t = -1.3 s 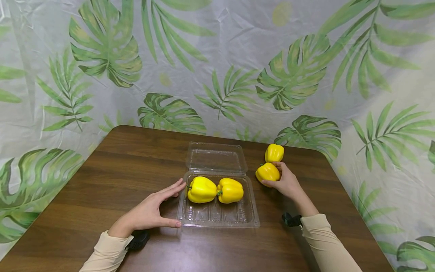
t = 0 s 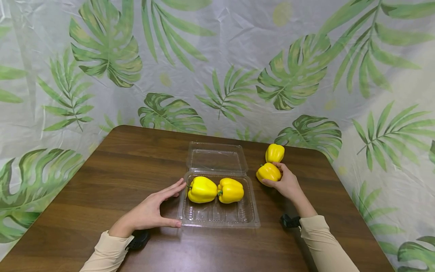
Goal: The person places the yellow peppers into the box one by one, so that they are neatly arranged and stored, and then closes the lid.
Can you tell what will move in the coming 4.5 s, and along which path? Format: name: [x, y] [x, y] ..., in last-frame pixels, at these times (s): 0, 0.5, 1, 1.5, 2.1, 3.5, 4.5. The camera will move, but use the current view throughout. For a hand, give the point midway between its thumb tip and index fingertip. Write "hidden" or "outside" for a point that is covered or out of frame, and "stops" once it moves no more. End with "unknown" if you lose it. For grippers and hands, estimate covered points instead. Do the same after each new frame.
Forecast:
yellow bell pepper: [268, 174] [270, 174] [270, 174] [267, 174] [263, 177] [251, 186] [239, 191]
right hand: [270, 170] [272, 170] [272, 171] [269, 171] [263, 174] [250, 185] [240, 190]

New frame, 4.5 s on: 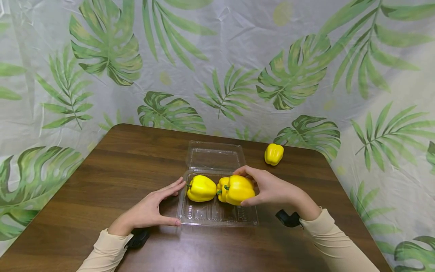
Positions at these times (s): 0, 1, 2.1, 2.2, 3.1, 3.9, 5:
yellow bell pepper: [239, 190] [228, 199] [215, 205] [214, 205] [207, 207] stops
right hand: [239, 189] [227, 197] [214, 204] [213, 204] [207, 206] stops

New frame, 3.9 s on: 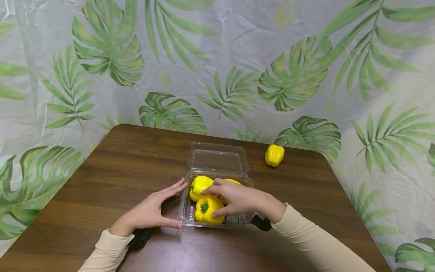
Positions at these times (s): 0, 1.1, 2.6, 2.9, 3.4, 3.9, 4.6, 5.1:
right hand: [209, 205] [208, 205] [215, 207] [213, 207] [207, 207] [207, 205] [229, 189] [229, 187]

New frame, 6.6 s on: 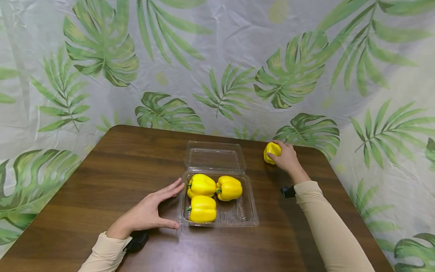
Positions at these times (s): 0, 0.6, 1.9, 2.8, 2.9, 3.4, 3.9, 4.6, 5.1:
yellow bell pepper: [273, 153] [272, 153] [268, 160] [268, 165] [268, 165] [268, 167] [267, 173] [264, 178] [261, 181]
right hand: [273, 147] [275, 148] [270, 155] [271, 159] [272, 159] [273, 162] [272, 168] [269, 172] [265, 175]

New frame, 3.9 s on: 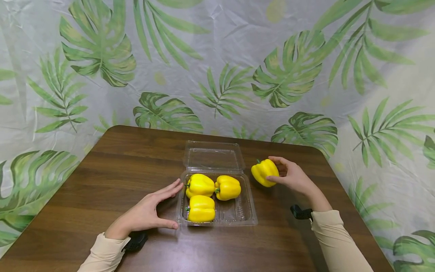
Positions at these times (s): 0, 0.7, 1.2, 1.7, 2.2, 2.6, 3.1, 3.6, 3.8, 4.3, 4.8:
yellow bell pepper: [265, 172] [262, 177] [259, 180] [255, 184] [251, 188] [248, 191] [247, 195] [243, 199] [240, 202] [236, 206] [235, 208]
right hand: [270, 167] [267, 171] [263, 175] [258, 179] [254, 183] [250, 186] [248, 190] [243, 194] [241, 196] [236, 201] [234, 203]

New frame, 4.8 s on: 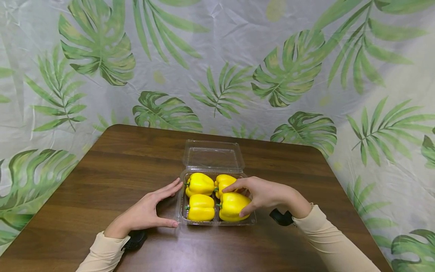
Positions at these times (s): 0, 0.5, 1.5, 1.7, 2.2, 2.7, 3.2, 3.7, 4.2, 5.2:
right hand: [234, 202] [233, 204] [233, 203] [233, 204] [233, 205] [236, 197] [252, 174] [252, 172] [249, 173] [250, 169]

